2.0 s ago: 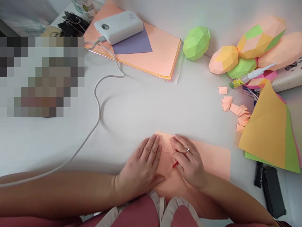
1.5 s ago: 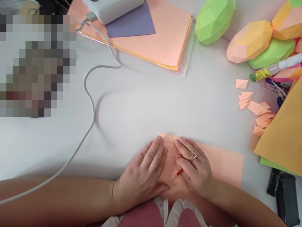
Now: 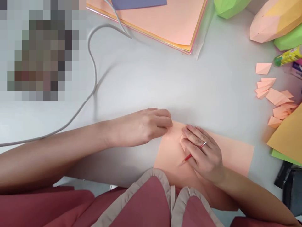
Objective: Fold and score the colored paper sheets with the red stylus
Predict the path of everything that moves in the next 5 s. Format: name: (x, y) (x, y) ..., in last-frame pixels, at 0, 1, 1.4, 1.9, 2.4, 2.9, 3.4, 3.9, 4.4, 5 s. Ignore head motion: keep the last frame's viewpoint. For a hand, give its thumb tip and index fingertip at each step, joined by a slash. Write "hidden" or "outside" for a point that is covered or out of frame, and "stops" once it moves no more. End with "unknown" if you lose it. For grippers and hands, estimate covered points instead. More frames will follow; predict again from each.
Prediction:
red stylus: (192, 154) (190, 156) (190, 155) (190, 155) (196, 154) (228, 141) (218, 145) (216, 143) (216, 143) (221, 141)
left hand: (165, 128)/(162, 138) (167, 132)/(162, 139) (167, 132)/(164, 138) (168, 133)/(160, 138) (169, 137)/(171, 140) (167, 141)/(176, 140) stops
right hand: (186, 145)/(181, 142) (185, 143)/(180, 142) (186, 143)/(180, 141) (186, 143)/(181, 141) (187, 146)/(185, 143) (221, 129)/(200, 126) (198, 132)/(203, 138) (197, 131)/(205, 138) (196, 131)/(205, 138) (200, 127)/(209, 135)

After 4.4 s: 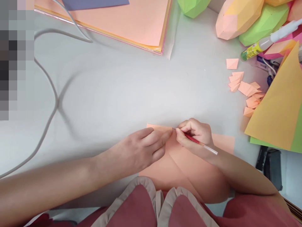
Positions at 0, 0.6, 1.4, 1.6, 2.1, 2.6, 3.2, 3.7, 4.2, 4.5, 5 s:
red stylus: (196, 141) (200, 138) (224, 136) (221, 161) (204, 165) (203, 161) stops
creased peach paper sheet: (184, 162) (185, 163) (187, 167) (189, 174) (189, 167) (189, 166) stops
left hand: (150, 148)/(161, 144) (151, 147)/(162, 143) (190, 170)/(193, 151) (187, 165)/(192, 149) (186, 169)/(188, 142) (188, 170)/(185, 141) (189, 171)/(184, 140) (188, 171)/(183, 140) (188, 171)/(184, 140) (188, 171)/(184, 140) (188, 171)/(188, 141)
right hand: (177, 131)/(186, 138) (180, 127)/(189, 134) (210, 127)/(203, 126) (209, 148)/(201, 144) (196, 157)/(188, 151) (193, 154)/(187, 146) stops

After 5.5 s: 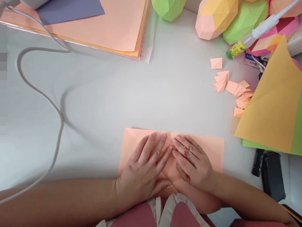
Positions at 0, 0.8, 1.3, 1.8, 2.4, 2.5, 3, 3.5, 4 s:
red stylus: (186, 167) (187, 167) (187, 166) (186, 166) (183, 162) (182, 161) (182, 162) (183, 162) (196, 170)
creased peach paper sheet: (170, 172) (171, 171) (168, 171) (168, 173) (166, 176) (166, 176) (166, 176) (166, 176) (169, 178)
left hand: (173, 181)/(172, 146) (174, 183)/(171, 145) (170, 183)/(171, 148) (168, 178)/(170, 147) stops
right hand: (179, 158)/(172, 152) (179, 157)/(173, 154) (180, 160)/(173, 156) (180, 158)/(173, 157) (181, 156)/(172, 155) (180, 156)/(173, 155) (180, 156)/(173, 156) (180, 155)/(172, 155) (185, 155)/(179, 156)

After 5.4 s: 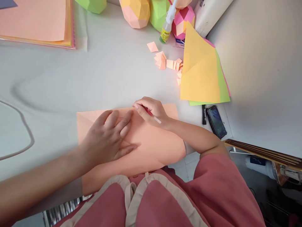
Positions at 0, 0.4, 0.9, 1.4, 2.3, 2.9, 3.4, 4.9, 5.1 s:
red stylus: (148, 112) (148, 111) (152, 96) (151, 106) (151, 106) (150, 106) (166, 83) (136, 125) (124, 137)
creased peach paper sheet: (133, 144) (133, 144) (136, 140) (136, 137) (136, 137) (136, 137) (135, 138) (124, 114) (121, 114)
right hand: (136, 105)/(134, 111) (136, 105)/(134, 110) (135, 89)/(136, 97) (135, 104)/(144, 107) (137, 105)/(144, 108) (136, 106)/(144, 108) (156, 72)/(161, 79) (125, 119)/(122, 116) (111, 133)/(108, 136)

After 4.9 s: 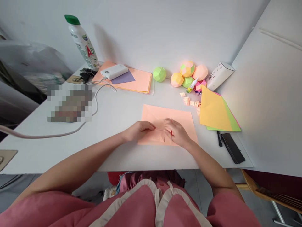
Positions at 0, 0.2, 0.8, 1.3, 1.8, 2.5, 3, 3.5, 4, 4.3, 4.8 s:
red stylus: (171, 134) (165, 139) (155, 138) (154, 140) (159, 144) stops
creased peach paper sheet: (167, 125) (166, 125) (164, 124) (163, 124) (162, 123) stops
left hand: (150, 129)/(154, 132) (146, 124)/(149, 125) (138, 138)/(150, 127) (141, 136)/(147, 127) (139, 136)/(147, 126) (137, 138)/(139, 134) (138, 138)/(138, 136) stops
right hand: (166, 129)/(164, 128) (159, 135)/(156, 138) (150, 136)/(146, 140) (148, 138)/(144, 139) (154, 142)/(147, 145) stops

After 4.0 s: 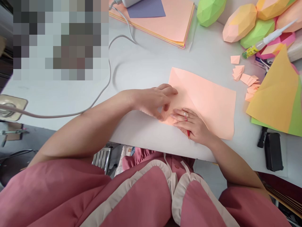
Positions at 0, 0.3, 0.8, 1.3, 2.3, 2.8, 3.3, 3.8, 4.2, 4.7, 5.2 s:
red stylus: (188, 129) (188, 129) (188, 129) (189, 129) (188, 129) (188, 129) (188, 129) (188, 129) (188, 129) (192, 129) (205, 137)
left hand: (163, 118)/(162, 114) (162, 119)/(162, 114) (162, 118)/(162, 114) (163, 116)/(161, 114) (162, 116)/(160, 114) (162, 115)/(160, 113) (162, 116)/(161, 113) (162, 115)/(160, 113) (161, 114)/(159, 119) (170, 120)/(164, 123) (177, 120)/(165, 120)
right hand: (180, 124)/(172, 126) (180, 124)/(173, 126) (180, 124)/(173, 126) (180, 124)/(173, 126) (180, 125)/(174, 127) (180, 125)/(173, 127) (180, 125)/(173, 127) (179, 125)/(173, 127) (181, 125)/(173, 126) (184, 124)/(178, 129) (199, 131)/(183, 128)

